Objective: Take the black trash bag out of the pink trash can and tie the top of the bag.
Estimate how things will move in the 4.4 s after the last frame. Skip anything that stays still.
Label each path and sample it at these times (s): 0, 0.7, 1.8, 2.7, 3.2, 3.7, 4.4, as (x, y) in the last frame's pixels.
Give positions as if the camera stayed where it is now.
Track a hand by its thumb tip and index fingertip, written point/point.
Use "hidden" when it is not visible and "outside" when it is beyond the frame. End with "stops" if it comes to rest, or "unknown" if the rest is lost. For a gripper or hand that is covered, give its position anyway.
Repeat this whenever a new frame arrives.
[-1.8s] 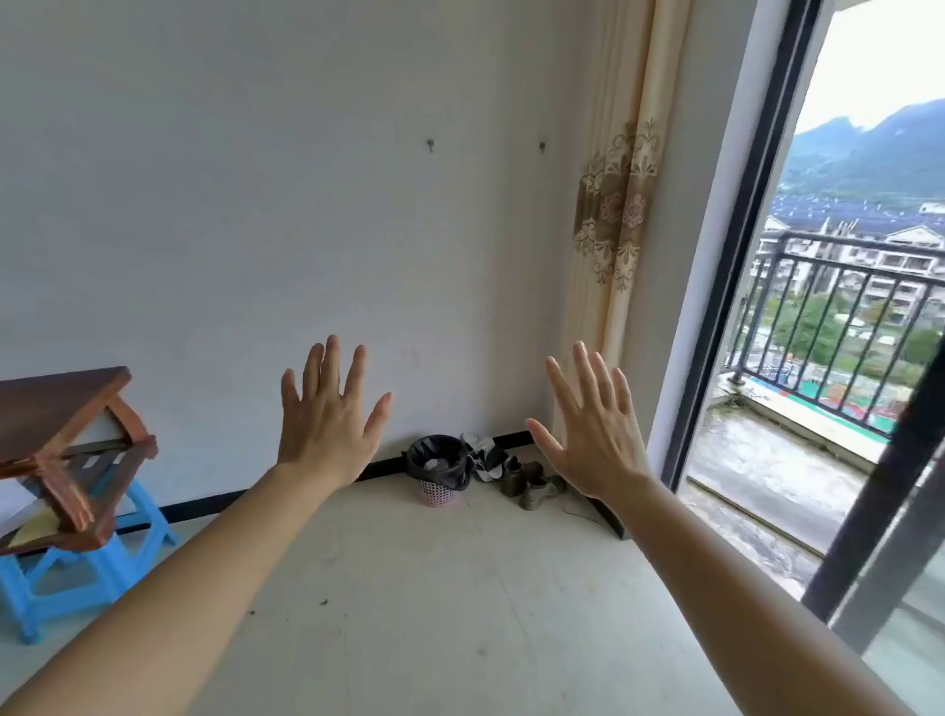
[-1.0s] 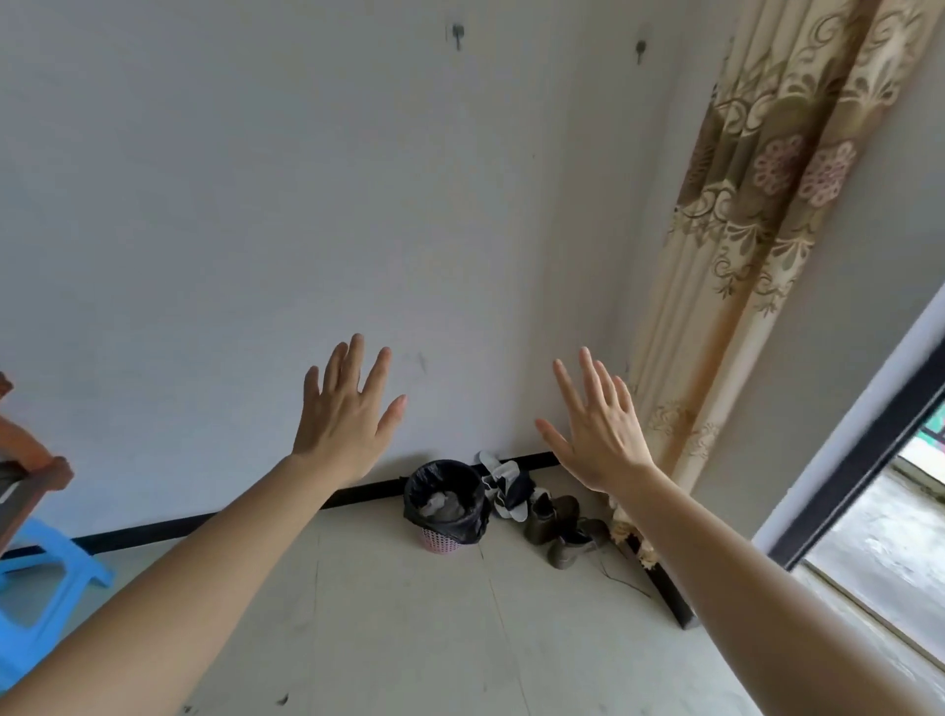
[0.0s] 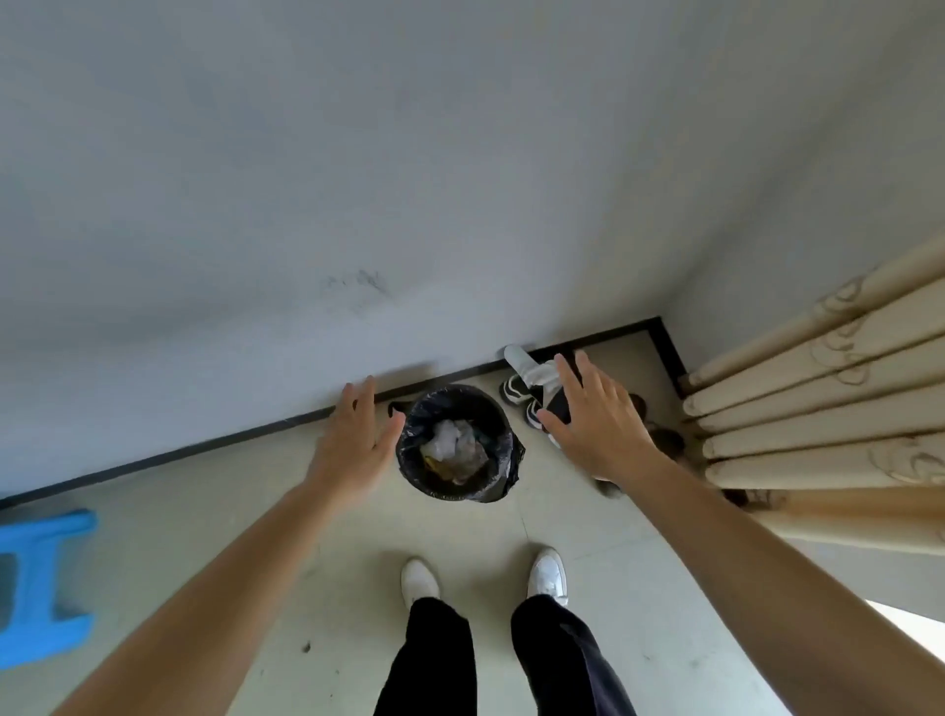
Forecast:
black trash bag: (456, 444) (457, 438) (442, 422) (271, 511) (245, 565) (290, 576) (322, 534)
left hand: (400, 411)/(369, 373) (396, 416)/(402, 430) (374, 392)/(378, 400) (115, 518)/(122, 526) (158, 585)/(138, 590) (241, 619)/(184, 631) (302, 532)/(264, 507)
right hand: (542, 405)/(563, 351) (479, 465)/(496, 472) (504, 394)/(507, 409) (338, 415)/(350, 400) (299, 497)/(305, 485) (320, 606)/(367, 542) (322, 539)/(345, 494)

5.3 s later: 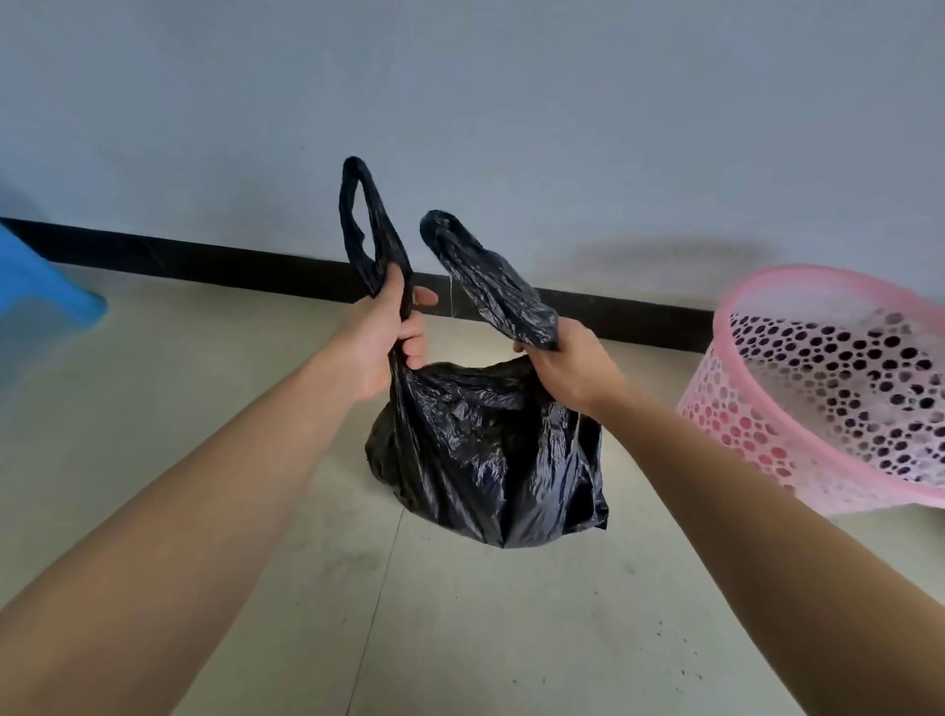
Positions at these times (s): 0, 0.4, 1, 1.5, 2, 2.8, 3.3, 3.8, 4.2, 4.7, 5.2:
black trash bag: (487, 443) (499, 457) (488, 441) (483, 461) (490, 467) (484, 446) (466, 438) (465, 438) (466, 439) (471, 450) (470, 432)
left hand: (398, 258)/(431, 311) (443, 278)/(468, 302) (450, 303)/(418, 316) (461, 319)/(422, 351) (465, 313)/(461, 348) (428, 290)/(451, 306) (441, 324)/(458, 307) (434, 326)/(450, 321) (398, 328)/(392, 308) (400, 328)/(395, 309) (400, 292)/(395, 302)
right hand: (526, 334)/(518, 349) (514, 369)/(509, 386) (520, 325)/(531, 356) (477, 372)/(498, 398) (497, 398)/(509, 394) (534, 320)/(519, 312) (491, 352)/(500, 312) (488, 347)/(487, 354) (470, 391)/(463, 394) (458, 369)/(444, 349) (537, 275)/(530, 322)

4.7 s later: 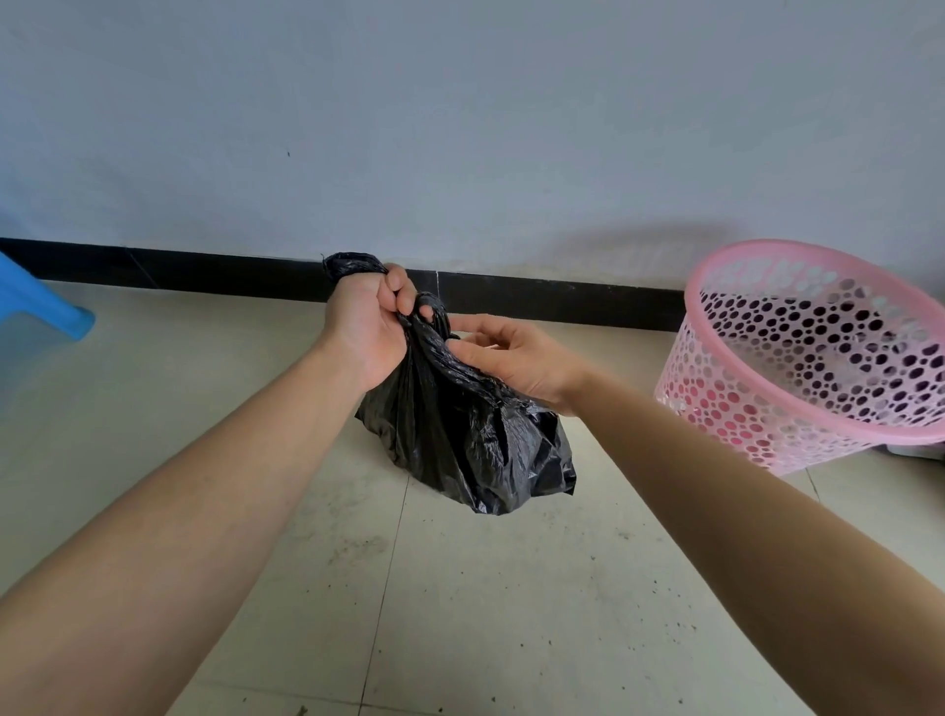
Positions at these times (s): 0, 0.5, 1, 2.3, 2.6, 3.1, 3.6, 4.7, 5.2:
black trash bag: (468, 425) (465, 410) (492, 450) (479, 449) (473, 459) (473, 465) (472, 471) (471, 462) (471, 476)
left hand: (396, 311)/(390, 294) (393, 279)/(390, 288) (332, 364)/(358, 393) (432, 367)/(435, 381) (440, 404)/(436, 422) (445, 435)/(445, 446) (440, 414)/(447, 414) (472, 388)/(468, 405) (467, 400)/(473, 390)
right hand: (452, 348)/(437, 331) (520, 257)/(516, 302) (632, 367)/(630, 384) (524, 370)/(510, 372) (508, 402)/(506, 413) (503, 400)/(502, 406) (496, 429)/(509, 428) (479, 393)/(486, 396) (465, 406)/(465, 408)

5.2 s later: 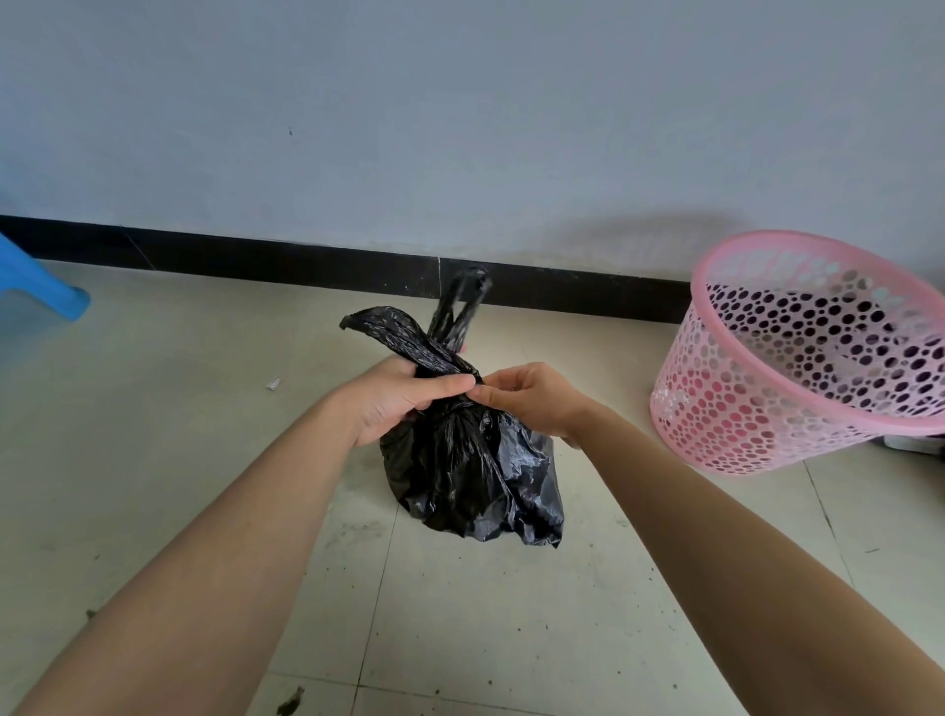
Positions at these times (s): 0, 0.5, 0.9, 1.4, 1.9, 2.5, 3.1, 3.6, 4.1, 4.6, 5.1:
black trash bag: (472, 461) (477, 460) (482, 449) (478, 421) (477, 415) (480, 431) (469, 452) (469, 452) (468, 454) (472, 461) (474, 461)
left hand: (470, 384)/(476, 374) (476, 362)/(475, 386) (439, 338)/(457, 334) (426, 334)/(434, 354) (464, 363)/(421, 355) (452, 378)/(419, 363) (419, 366)/(426, 364) (436, 368)/(449, 352) (450, 363)/(450, 341) (463, 375)/(446, 358) (440, 388)/(425, 383)
right hand: (468, 390)/(468, 393) (485, 309)/(474, 312) (525, 276)/(514, 284) (540, 304)/(537, 325) (507, 321)/(507, 346) (489, 375)/(470, 351) (474, 399)/(475, 389) (481, 395)/(482, 385) (473, 402)/(480, 390) (481, 356)/(471, 351) (534, 390)/(538, 388)

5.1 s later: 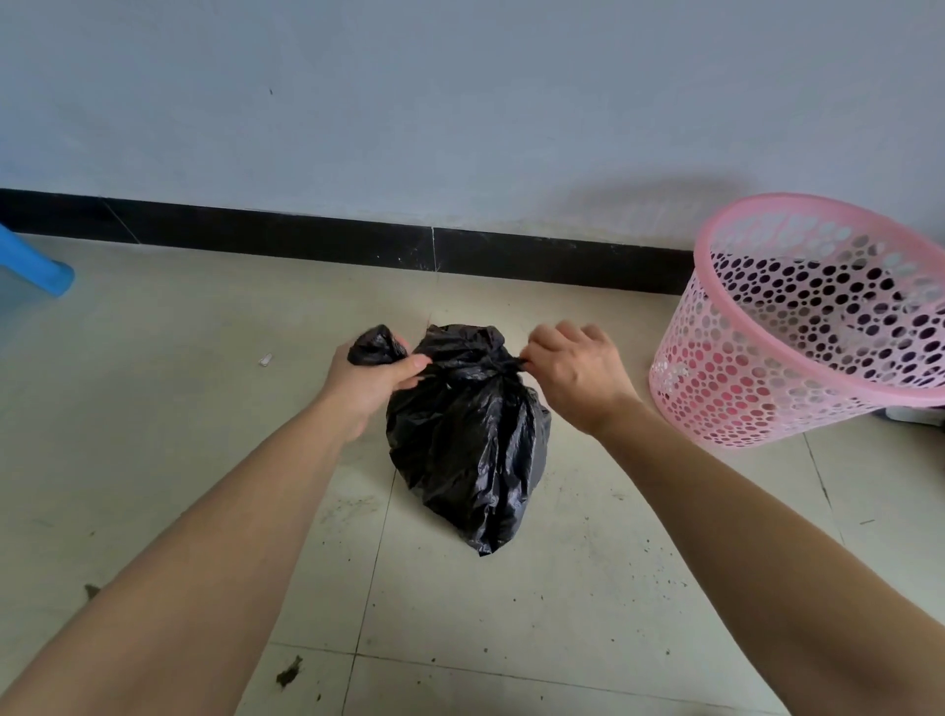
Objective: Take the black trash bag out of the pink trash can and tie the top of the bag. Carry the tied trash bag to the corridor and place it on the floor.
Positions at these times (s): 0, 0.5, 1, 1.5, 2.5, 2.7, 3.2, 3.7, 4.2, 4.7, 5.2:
black trash bag: (468, 435) (468, 435) (461, 379) (456, 181) hidden hidden hidden hidden hidden hidden hidden
left hand: (432, 361)/(418, 356) (427, 358)/(425, 374) (398, 337)/(401, 348) (309, 89)/(336, 114) unknown
right hand: (530, 363)/(533, 361) (505, 370)/(534, 360) (481, 333)/(498, 307) (524, 98)/(541, 106) unknown

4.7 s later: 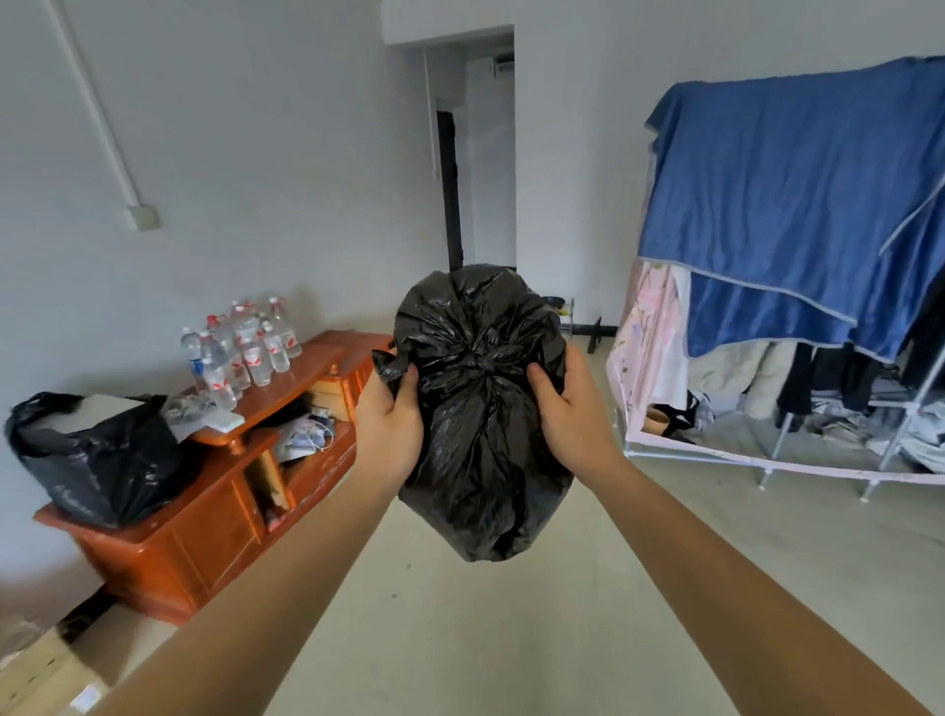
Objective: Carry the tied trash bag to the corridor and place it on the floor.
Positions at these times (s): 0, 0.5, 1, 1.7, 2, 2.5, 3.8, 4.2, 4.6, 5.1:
black trash bag: (481, 410) (444, 285) (433, 241) (451, 222) (449, 220) (462, 209) (460, 199) (458, 200) (454, 208) (458, 252)
left hand: (409, 363)/(417, 372) (405, 261)/(413, 264) (409, 223)/(416, 223) (434, 211)/(438, 210) (435, 211)/(439, 209) (451, 201)/(454, 200) (452, 195)/(453, 195) (450, 196)/(451, 197) (447, 205)/(448, 207) (451, 250)/(452, 252)
right hand: (534, 362)/(537, 341) (468, 259)/(469, 251) (452, 226)/(453, 222) (464, 213)/(464, 210) (460, 211)/(460, 209) (472, 203)/(473, 202) (467, 195)/(467, 194) (465, 196)/(464, 196) (461, 206)/(460, 207) (466, 251)/(465, 253)

